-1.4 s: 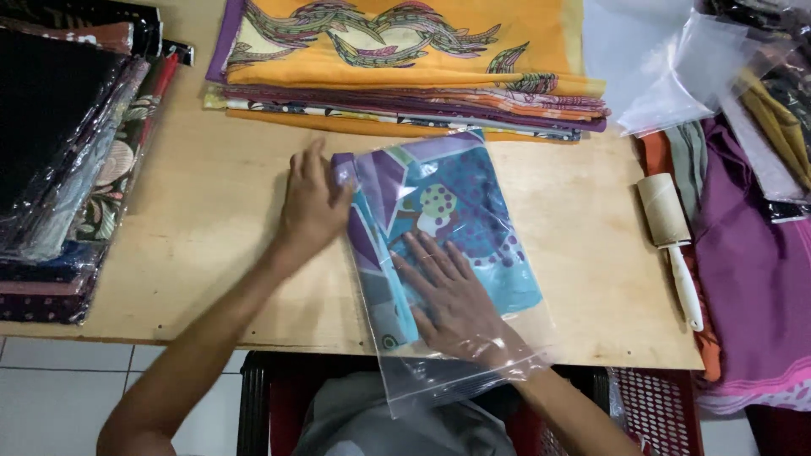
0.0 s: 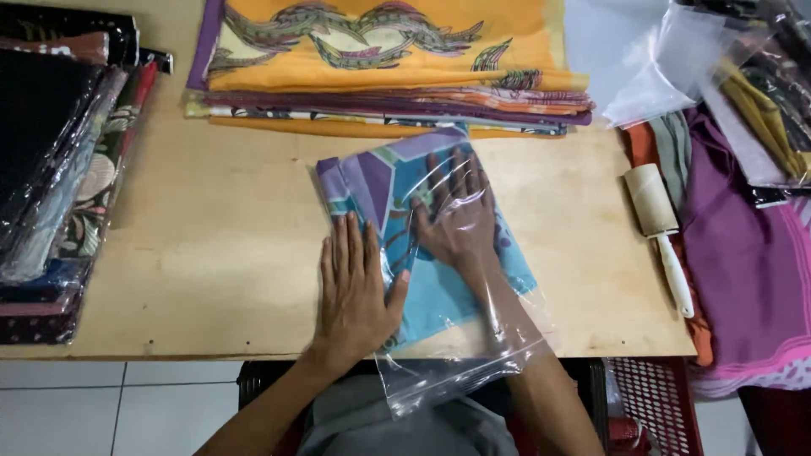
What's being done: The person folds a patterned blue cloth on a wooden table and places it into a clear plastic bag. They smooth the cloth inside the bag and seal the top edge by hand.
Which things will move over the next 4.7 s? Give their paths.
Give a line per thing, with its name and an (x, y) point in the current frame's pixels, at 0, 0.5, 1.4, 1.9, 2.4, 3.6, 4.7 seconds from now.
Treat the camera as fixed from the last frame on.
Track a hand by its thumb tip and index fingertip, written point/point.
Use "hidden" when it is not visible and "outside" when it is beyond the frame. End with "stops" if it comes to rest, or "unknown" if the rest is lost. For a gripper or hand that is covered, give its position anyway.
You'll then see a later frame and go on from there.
left hand: (409, 276)/(371, 227) (407, 275)/(369, 227) (407, 277)/(367, 227) (408, 278)/(369, 227) (408, 278)/(368, 226) (407, 280)/(367, 228) (395, 288)/(365, 229)
right hand: (414, 207)/(429, 157) (416, 201)/(433, 154) (445, 265)/(462, 220) (427, 217)/(452, 189) (427, 219)/(450, 191) (379, 222)/(379, 178) (407, 303)/(393, 271)

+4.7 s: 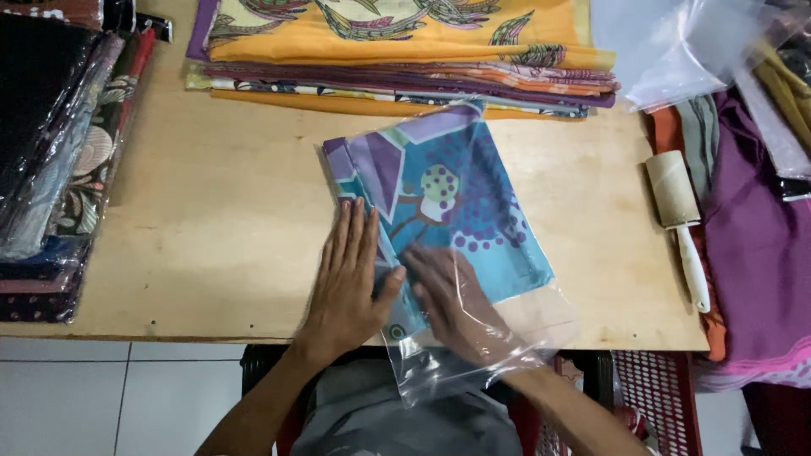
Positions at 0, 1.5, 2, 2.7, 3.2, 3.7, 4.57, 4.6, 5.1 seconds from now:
patterned blue and purple cloth: (437, 215) (437, 218) (439, 220) (434, 223) (449, 228) stops
clear plastic zip bag: (444, 244) (443, 248) (444, 250) (442, 253) (455, 260) stops
left hand: (405, 273)/(374, 211) (409, 274)/(376, 216) (409, 276)/(378, 218) (416, 218)/(372, 169) (431, 198)/(393, 141) (447, 185)/(427, 123) (445, 188)/(417, 128) (444, 187)/(411, 125) (444, 188)/(392, 121)
right hand: (416, 289)/(403, 256) (418, 162)/(430, 117) (439, 216)/(461, 175) (474, 215)/(469, 188) (458, 179)/(477, 134) stops

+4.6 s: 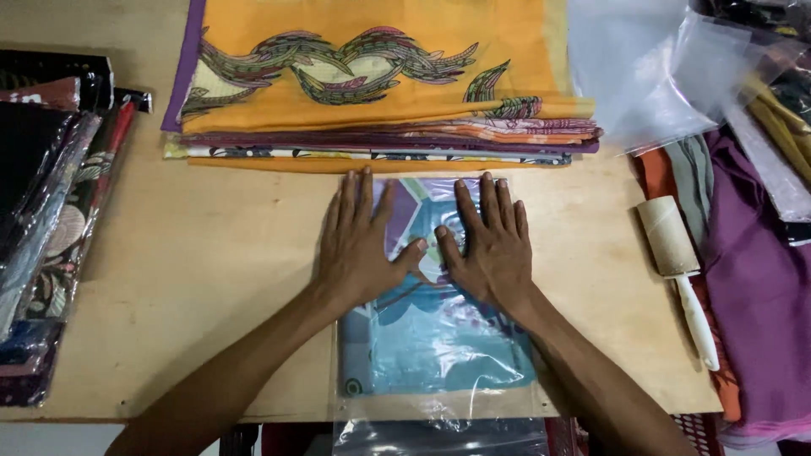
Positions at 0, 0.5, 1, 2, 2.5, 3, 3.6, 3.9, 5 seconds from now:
clear plastic zip bag: (436, 314) (435, 316) (437, 316) (436, 308) (436, 314) (434, 312) (436, 304) (432, 305) (432, 297)
left hand: (422, 244)/(386, 181) (422, 245)/(366, 179) (432, 282)/(381, 215) (422, 229)/(404, 174) (412, 244)/(401, 189) (421, 343)/(400, 287) (414, 207)/(389, 168) (412, 207)/(396, 169) (411, 209)/(381, 168)
right hand: (438, 229)/(459, 182) (439, 230)/(459, 182) (439, 228)/(459, 182) (436, 226)/(448, 176) (448, 225)/(460, 180) (436, 326)/(454, 276) (436, 214)/(460, 166) (435, 219)/(450, 173) (432, 215)/(446, 176)

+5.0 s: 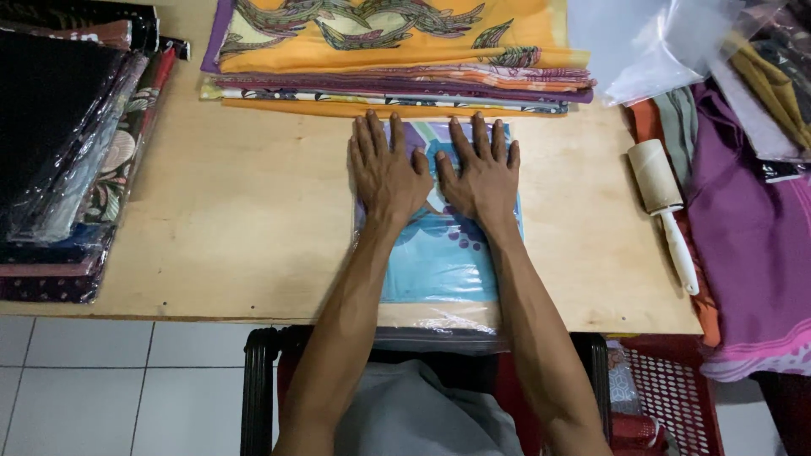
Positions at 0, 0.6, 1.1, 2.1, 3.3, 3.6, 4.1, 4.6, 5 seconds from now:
left hand: (419, 153)/(393, 117) (398, 141)/(374, 108) (431, 151)/(415, 115) (423, 225)/(408, 180) (428, 153)/(426, 111) (429, 152)/(425, 114) (426, 164)/(415, 126) (421, 319)/(423, 256) (378, 327)/(409, 309)
right hand: (438, 154)/(452, 122) (470, 142)/(481, 108) (437, 156)/(451, 121) (458, 217)/(480, 178) (432, 155)/(446, 116) (436, 155)/(445, 117) (463, 144)/(473, 111) (444, 282)/(447, 233) (449, 334)/(453, 287)

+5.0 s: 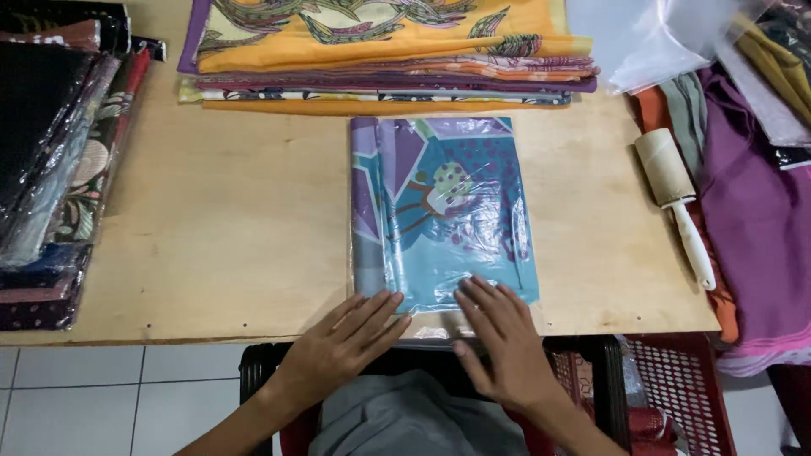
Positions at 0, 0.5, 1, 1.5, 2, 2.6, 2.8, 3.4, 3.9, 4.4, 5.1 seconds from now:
left hand: (378, 336)/(410, 315) (360, 342)/(391, 320) (364, 328)/(369, 324) (353, 315)/(356, 315) (351, 313)/(353, 314) (356, 314)/(360, 313) (357, 312)/(360, 312) (361, 314)/(364, 311) (360, 316)/(361, 315) (365, 323)/(368, 319) (378, 326)/(376, 325)
right hand: (454, 341)/(457, 289) (459, 360)/(450, 324) (523, 332)/(513, 311) (530, 313)/(525, 305) (541, 305)/(542, 305) (541, 303)/(544, 308) (542, 304)/(543, 307) (543, 306)/(546, 310) (528, 315)/(525, 315) stops

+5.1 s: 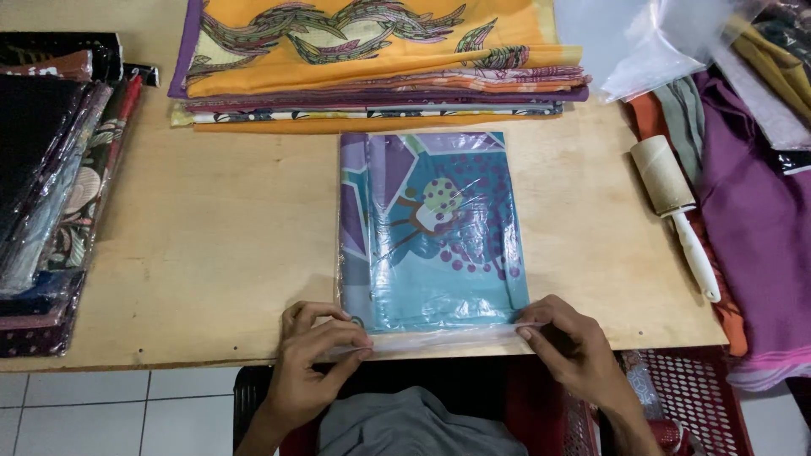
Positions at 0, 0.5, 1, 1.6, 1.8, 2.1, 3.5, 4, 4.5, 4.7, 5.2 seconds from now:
left hand: (370, 348)/(368, 346) (375, 355)/(373, 347) (382, 355)/(382, 351) (392, 351)/(389, 352) (391, 347)/(389, 350) (401, 354)/(395, 348) (431, 352)/(426, 354) (446, 350)/(438, 359) (461, 355)/(451, 355) (459, 356)/(451, 372) (469, 351)/(458, 371)
right hand: (522, 331)/(520, 332) (516, 345)/(514, 338) (506, 353)/(507, 339) (504, 356)/(504, 344) (504, 357)/(505, 345) (504, 355)/(505, 344) (502, 356)/(500, 343) (502, 359)/(499, 346) stops

